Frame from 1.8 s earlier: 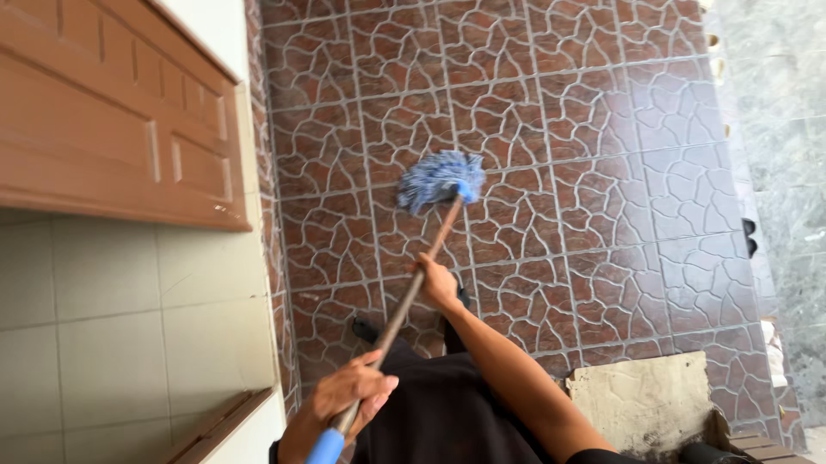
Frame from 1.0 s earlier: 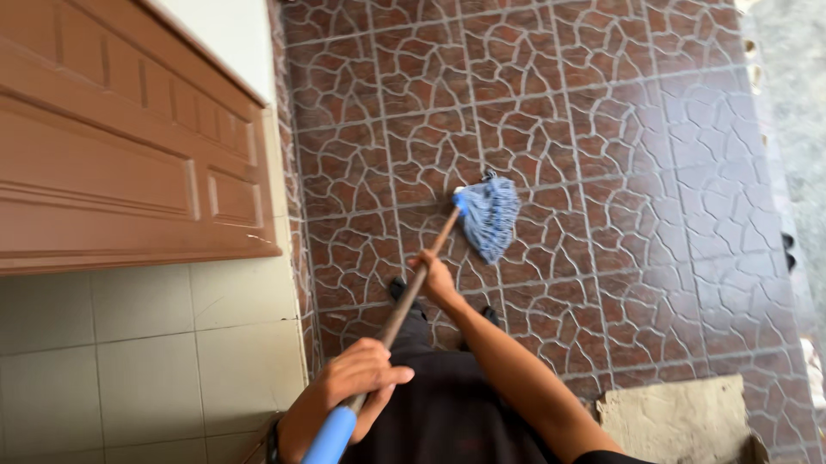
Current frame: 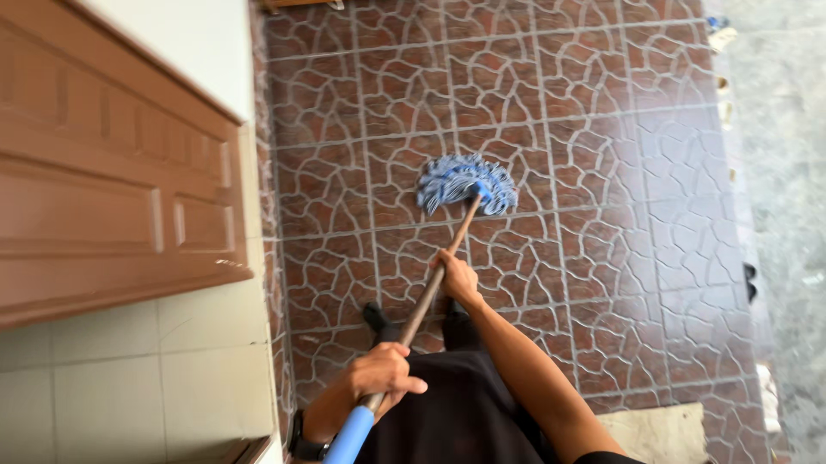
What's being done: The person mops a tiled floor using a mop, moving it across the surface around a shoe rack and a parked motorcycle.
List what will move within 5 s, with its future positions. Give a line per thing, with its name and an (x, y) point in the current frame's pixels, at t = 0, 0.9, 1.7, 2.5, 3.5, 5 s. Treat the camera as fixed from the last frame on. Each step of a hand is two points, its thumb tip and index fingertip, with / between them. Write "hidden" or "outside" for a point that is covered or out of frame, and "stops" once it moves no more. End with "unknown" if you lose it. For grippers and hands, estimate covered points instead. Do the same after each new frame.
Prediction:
blue string mop with long handle: (453, 246) (404, 220) (435, 200) (336, 223) (446, 230) (342, 173)
left hand: (405, 386)/(418, 388) (394, 335)/(405, 320) (399, 311)/(405, 299) (321, 375)/(326, 359) (403, 372)/(415, 375) (359, 298)/(369, 285)
right hand: (435, 272)/(435, 266) (388, 254)/(392, 249) (426, 231)/(426, 225) (342, 249)/(345, 245) (425, 261)/(428, 252) (340, 219)/(344, 213)

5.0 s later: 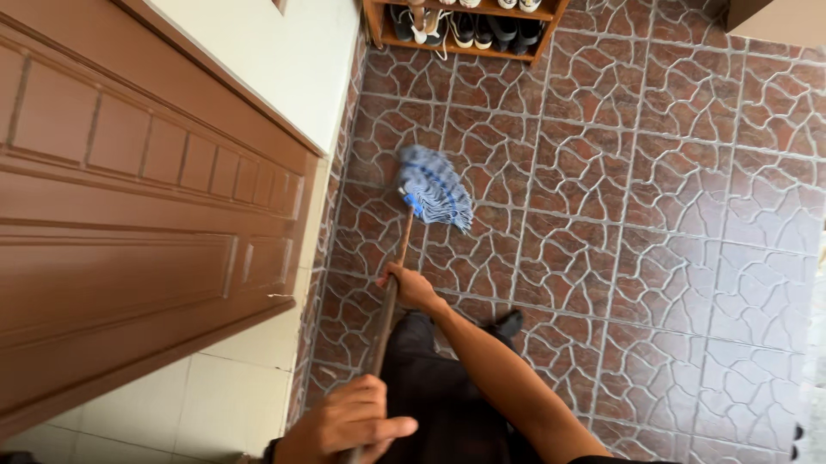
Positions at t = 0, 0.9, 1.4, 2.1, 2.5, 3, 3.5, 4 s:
blue string mop with long handle: (400, 258) (603, 272) (484, 207) (509, 187) (629, 207) (563, 170) (439, 139) (564, 115)
left hand: (393, 428)/(410, 425) (569, 381)/(595, 388) (468, 341)/(489, 330) (543, 324)/(565, 317) (623, 307)/(651, 302) (561, 240)/(583, 228) (496, 252)/(517, 232) (631, 234)/(661, 221)
right hand: (382, 284)/(388, 278) (542, 282)/(550, 282) (455, 235)/(457, 233) (481, 229)/(479, 225) (567, 232)/(574, 233) (514, 205)/(521, 206) (417, 192)/(425, 188) (524, 167)/(525, 162)

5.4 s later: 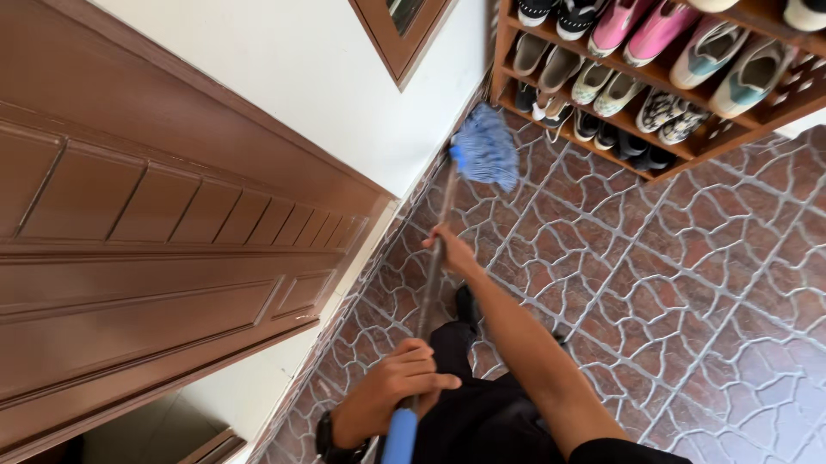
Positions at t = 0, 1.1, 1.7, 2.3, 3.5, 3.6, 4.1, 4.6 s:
blue string mop with long handle: (443, 220) (523, 313) (370, 282) (537, 342) (590, 253) (587, 267) (737, 329) outside
left hand: (439, 392)/(458, 382) (432, 441)/(447, 449) (281, 453)/(302, 439) outside (584, 417)/(622, 426) (602, 429)/(639, 445) outside outside
right hand: (428, 248)/(428, 233) (485, 304)/(492, 308) (357, 299)/(365, 295) (487, 337)/(494, 335) (524, 273)/(531, 264) (524, 279)/(529, 274) (636, 325)/(643, 321) (742, 368)/(739, 372)

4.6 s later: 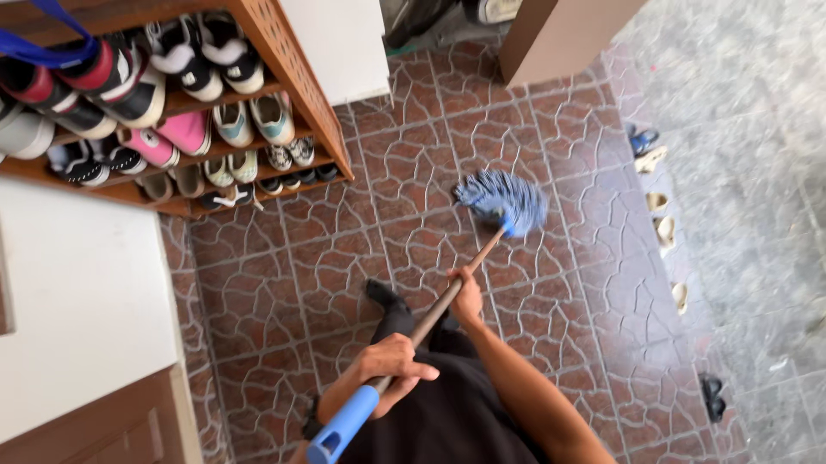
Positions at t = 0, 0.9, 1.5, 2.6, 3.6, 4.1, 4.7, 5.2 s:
blue string mop with long handle: (474, 263) (345, 223) (491, 130) (398, 149) (496, 134) (463, 193) (539, 208) (462, 251)
left hand: (417, 377)/(431, 372) (370, 353)/(374, 350) (498, 215)/(507, 203) (453, 250)/(460, 230) (550, 208)/(562, 189) (582, 302)/(592, 282) (553, 324)/(568, 318) (486, 385)/(495, 381)
right hand: (448, 276)/(452, 278) (350, 264)/(360, 258) (472, 179)/(476, 175) (402, 199)/(403, 193) (468, 193)/(467, 180) (442, 245)/(446, 237) (511, 239)/(513, 233) (448, 271)/(446, 264)

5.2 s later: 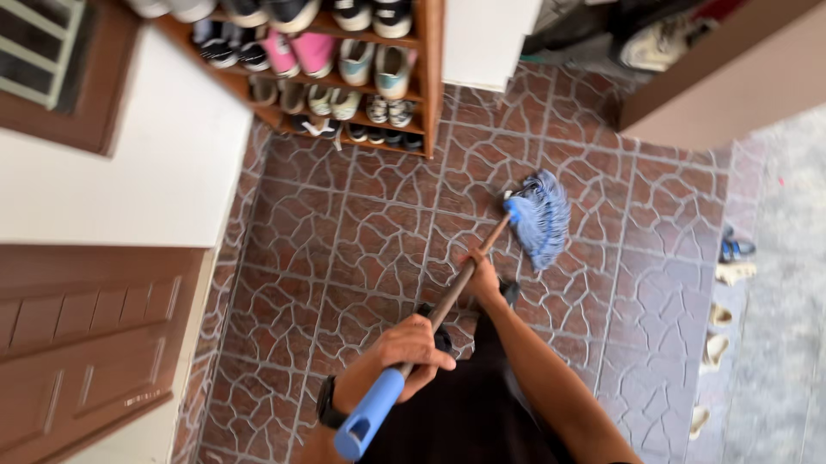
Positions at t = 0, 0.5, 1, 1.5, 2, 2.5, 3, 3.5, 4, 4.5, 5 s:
blue string mop with long handle: (483, 247) (416, 295) (579, 291) (612, 334) (464, 347) (467, 399) (618, 411) (514, 432) (361, 462) outside outside
left hand: (442, 368)/(452, 368) (373, 463)/(381, 455) (577, 429)/(588, 432) outside outside outside outside outside outside outside outside
right hand: (463, 265)/(464, 258) (399, 316)/(402, 310) (540, 308)/(535, 300) (556, 330)/(558, 330) (441, 339)/(441, 332) (438, 400)/(446, 395) (565, 391)/(570, 390) (478, 400)/(484, 399) (364, 453)/(359, 445) (461, 446)/(464, 439) outside/(537, 462)

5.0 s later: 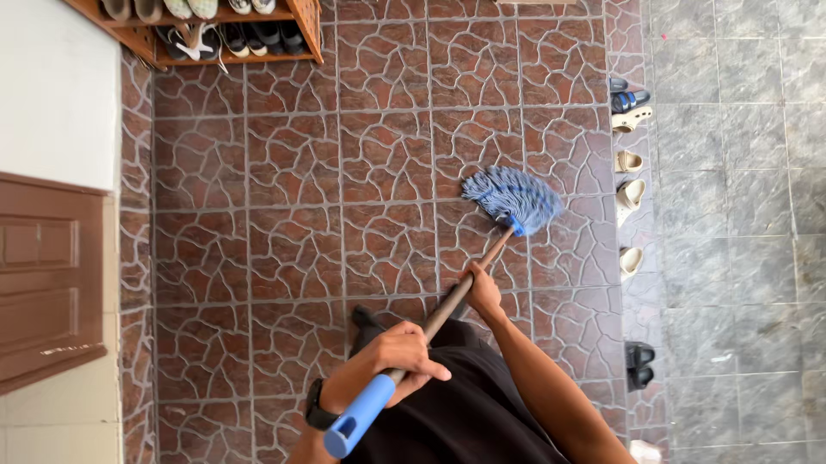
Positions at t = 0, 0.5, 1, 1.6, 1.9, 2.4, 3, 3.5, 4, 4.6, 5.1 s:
blue string mop with long handle: (484, 260) (347, 263) (284, 343) (466, 324) (457, 351) (315, 378) (276, 452) (454, 412) (419, 440) outside outside
left hand: (432, 377)/(444, 376) (259, 425)/(267, 422) outside outside outside outside outside outside outside outside outside
right hand: (460, 276)/(466, 272) (351, 276)/(357, 272) (302, 364)/(309, 354) (456, 328)/(455, 317) (437, 342)/(442, 337) (332, 364)/(329, 361) (289, 446)/(304, 436) (443, 399)/(443, 389) (407, 409)/(415, 407) outside outside

